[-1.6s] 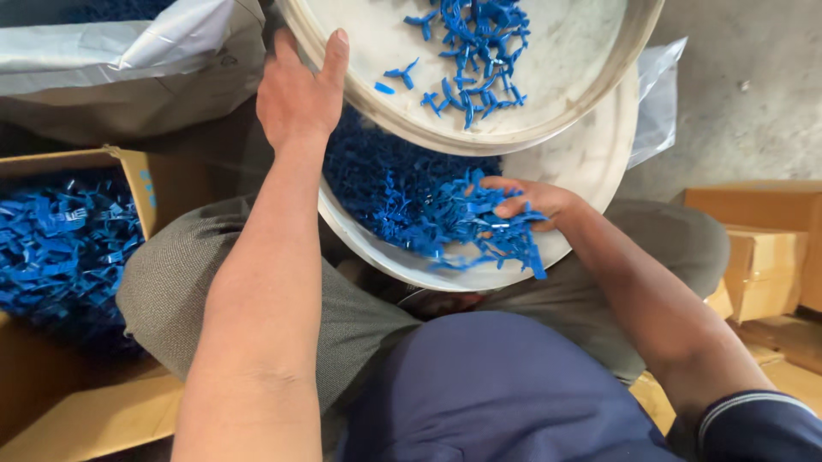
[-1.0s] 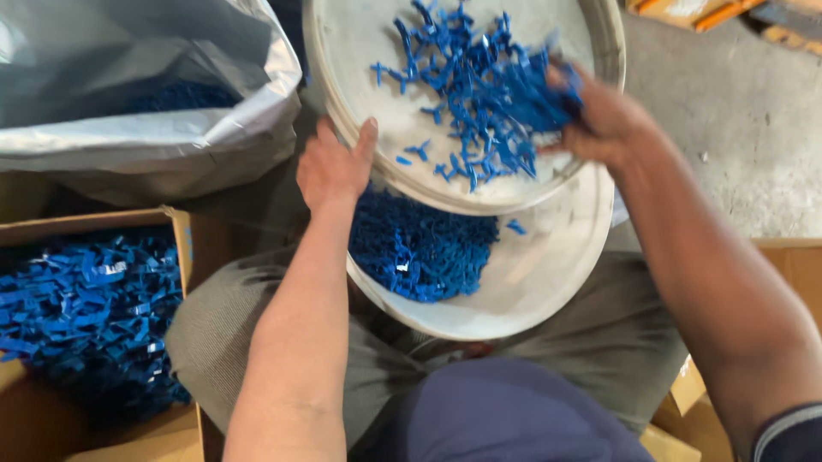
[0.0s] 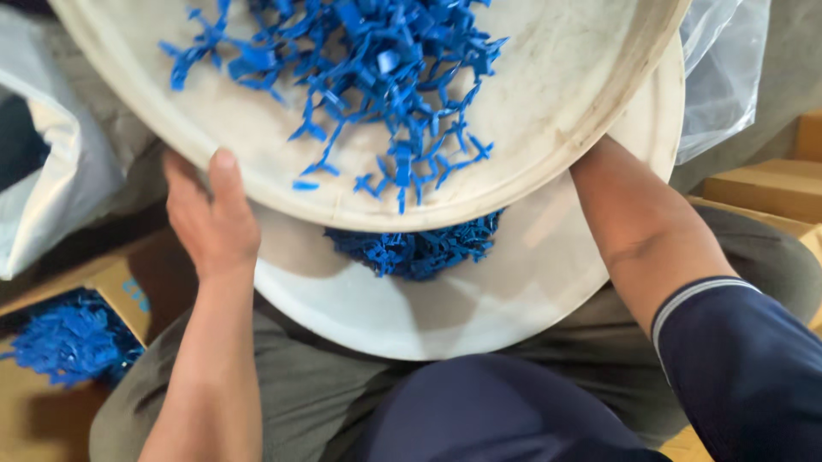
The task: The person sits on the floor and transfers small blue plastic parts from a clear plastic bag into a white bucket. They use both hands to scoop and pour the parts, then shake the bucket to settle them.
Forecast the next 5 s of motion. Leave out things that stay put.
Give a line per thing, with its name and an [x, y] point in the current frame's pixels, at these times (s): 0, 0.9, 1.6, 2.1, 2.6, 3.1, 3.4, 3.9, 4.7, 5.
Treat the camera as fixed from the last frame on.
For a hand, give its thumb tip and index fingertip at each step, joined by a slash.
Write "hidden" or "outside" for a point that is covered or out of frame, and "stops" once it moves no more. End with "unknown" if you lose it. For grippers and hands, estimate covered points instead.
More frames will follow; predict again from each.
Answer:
round white plastic lid: [379, 83] [371, 84] [380, 99] [426, 112] [453, 119] [455, 106] outside outside [426, 120] [432, 118]
handful of blue plastic parts: hidden hidden hidden hidden [464, 263] [462, 272] [490, 260] outside hidden hidden
left hand: [230, 153]/[194, 134] [229, 163]/[183, 129] [236, 152]/[195, 126] [253, 139]/[214, 116] [257, 126]/[213, 108] [260, 102]/[220, 101] [270, 104]/[224, 99] [255, 100]/[215, 100] [246, 128]/[201, 121] [254, 132]/[204, 113]
right hand: [502, 107]/[507, 100] [451, 149]/[455, 121] [446, 170]/[448, 128] [439, 200]/[433, 148] [445, 280]/[445, 245] [469, 265]/[443, 252] [513, 264]/[463, 227] outside [408, 207]/[405, 166] [389, 204]/[383, 161]

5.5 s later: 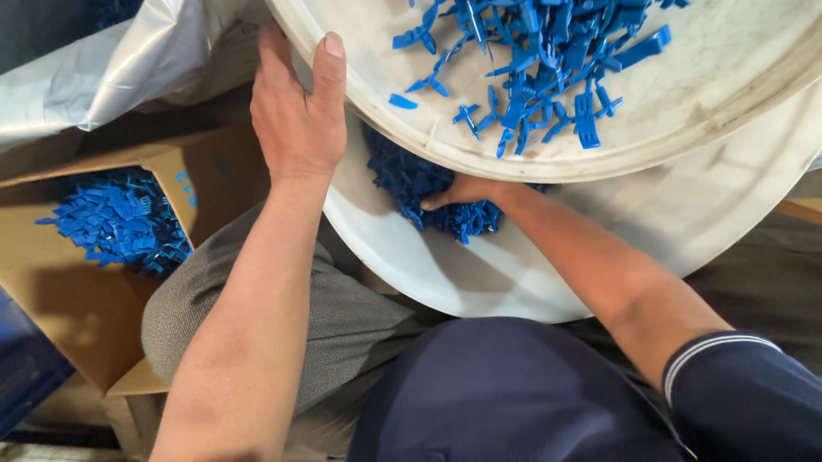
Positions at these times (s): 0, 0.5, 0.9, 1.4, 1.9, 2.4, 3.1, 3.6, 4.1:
round white plastic lid: [546, 64] [544, 70] [544, 72] [536, 60] outside outside [555, 65] [521, 50] [485, 49]
handful of blue plastic parts: [462, 216] [466, 218] [475, 217] [490, 215] [530, 235] [724, 94] hidden hidden hidden
left hand: [338, 46]/[292, 20] [338, 48]/[292, 20] [341, 45]/[299, 16] [324, 35]/[281, 12] [330, 31]/[284, 17] [328, 33]/[288, 25] [334, 26]/[294, 31] [309, 45]/[272, 24] [305, 49]/[268, 21]
right hand: [426, 208]/[429, 142] [451, 215]/[438, 160] [452, 219]/[438, 163] [495, 235]/[481, 203] [539, 256]/[520, 222] [767, 95]/[737, 23] [593, 217]/[592, 204] [525, 83]/[534, 57] [503, 114]/[505, 75]

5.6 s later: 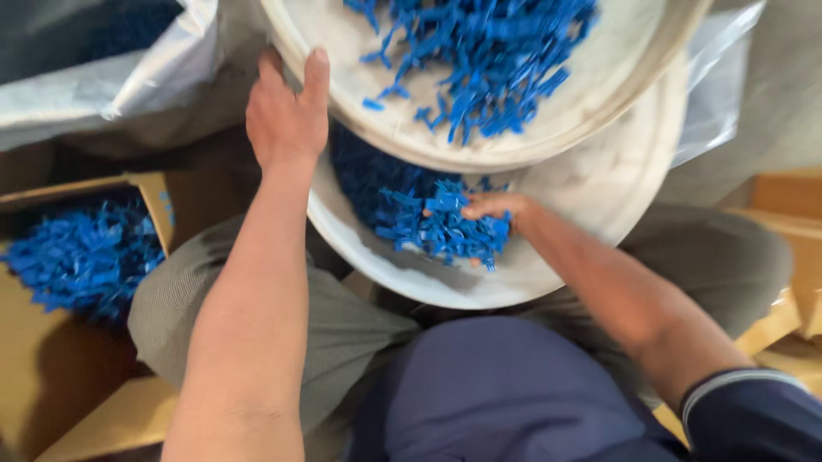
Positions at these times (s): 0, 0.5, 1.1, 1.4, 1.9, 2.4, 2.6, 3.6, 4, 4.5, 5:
round white plastic lid: [482, 62] outside outside outside outside [481, 74] [473, 80] [468, 91] [462, 92] [478, 94] [494, 87]
handful of blue plastic parts: [456, 226] [603, 176] outside hidden hidden hidden hidden hidden hidden hidden hidden
handful of blue plastic parts: hidden hidden hidden hidden hidden hidden hidden hidden hidden [434, 232] [464, 251]
left hand: [324, 58]/[279, 53] [343, 71]/[300, 70] [347, 72]/[305, 69] [342, 75]/[294, 70] [341, 88]/[302, 85] [324, 74]/[281, 78] [318, 73]/[277, 80] [322, 87]/[276, 71] [322, 85]/[274, 66] [323, 84]/[283, 69] [319, 76]/[272, 63]
right hand: [470, 215]/[437, 213] [654, 137]/[584, 101] outside [443, 118]/[432, 72] [428, 27]/outside [465, 233]/[460, 227] [458, 228]/[466, 221] [411, 165]/[405, 137] [417, 180]/[407, 145] [420, 235]/[397, 197] [447, 268]/[440, 250]

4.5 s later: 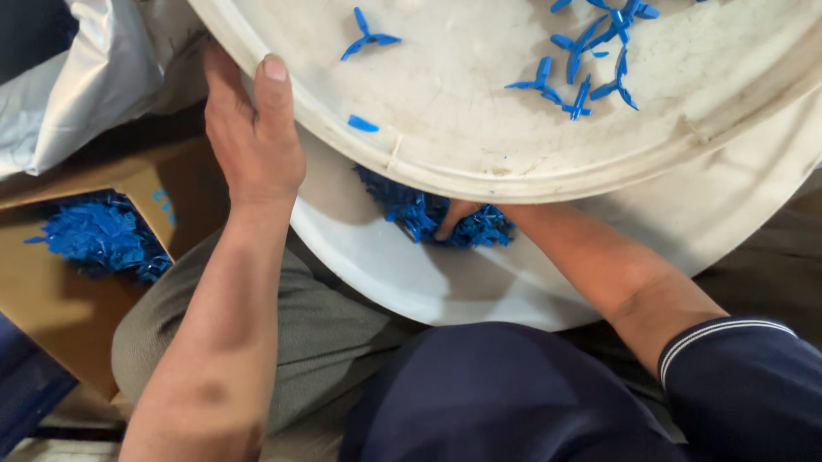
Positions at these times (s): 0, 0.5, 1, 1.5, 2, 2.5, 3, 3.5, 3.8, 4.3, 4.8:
round white plastic lid: [520, 74] [542, 72] [511, 29] outside [490, 27] [492, 74] [481, 71] [498, 87] [503, 85] outside [502, 77]
handful of blue plastic parts: [465, 223] [498, 249] [592, 253] [762, 79] hidden hidden hidden hidden hidden hidden hidden
handful of blue plastic parts: hidden hidden hidden hidden hidden hidden hidden hidden [438, 242] [483, 299] hidden
left hand: [277, 68]/[246, 34] [283, 49]/[240, 22] [297, 42]/[254, 21] [289, 25]/[256, 11] [289, 22]/outside [275, 74]/[234, 35] [293, 85]/[248, 42] [288, 94]/[251, 53] [281, 92]/[241, 52] [294, 82]/[254, 47] [280, 60]/[237, 18]
right hand: [445, 227]/[430, 174] [472, 269]/[473, 241] [598, 239]/[567, 204] outside [606, 246]/[593, 233] [559, 58]/[569, 37] [515, 82]/[519, 43] [453, 202]/[447, 159] [433, 269]/[426, 235] [494, 310]/[464, 261] outside

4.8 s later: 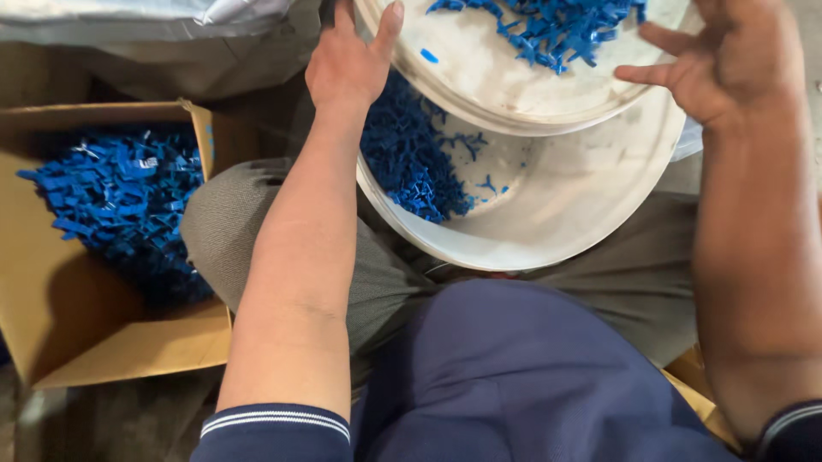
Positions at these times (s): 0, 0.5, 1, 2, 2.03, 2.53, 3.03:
round white plastic lid: [527, 49] [530, 67] [494, 82] [495, 84] [495, 84] [507, 82] [515, 77]
handful of blue plastic parts: hidden hidden hidden [414, 206] [414, 206] [415, 210] [433, 218]
left hand: [401, 18]/[345, 2] [390, 31]/[339, 33] [376, 48]/[330, 28] [393, 37]/[349, 20] [393, 38]/[349, 20] [404, 32]/[360, 15] [397, 34]/[352, 16]
right hand: outside [481, 146]/[482, 142] [424, 100]/[422, 84] [411, 185]/[398, 153] [410, 186]/[397, 154] [399, 214]/[383, 172] [425, 222]/[401, 196]

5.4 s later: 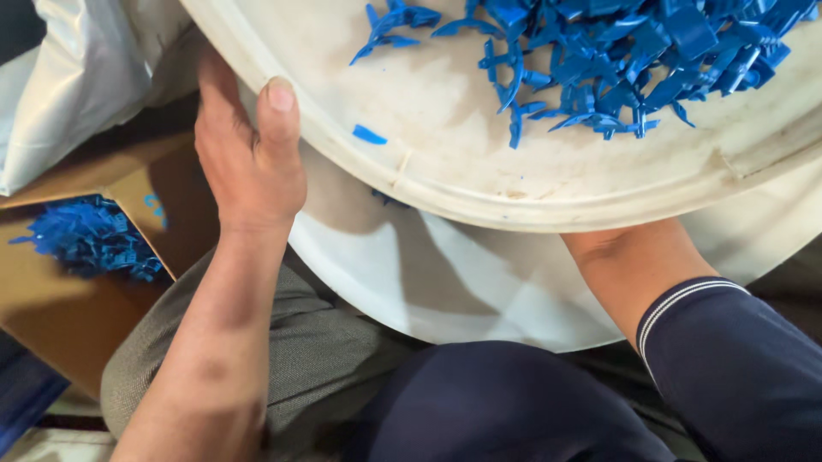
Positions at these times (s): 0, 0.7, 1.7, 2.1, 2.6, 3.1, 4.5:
round white plastic lid: [527, 90] [545, 91] outside outside outside [575, 75] [535, 98]
handful of blue plastic parts: hidden hidden [462, 272] [477, 290] outside hidden hidden
left hand: [281, 88]/[237, 36] [294, 99]/[260, 40] [310, 72]/[273, 43] [321, 70]/[281, 32] [313, 43]/[274, 11] [291, 46]/outside [290, 85]/[254, 27]
right hand: [452, 41]/[447, 3] [466, 216]/[457, 181] [456, 292]/[443, 258] [481, 306]/[464, 275] unknown

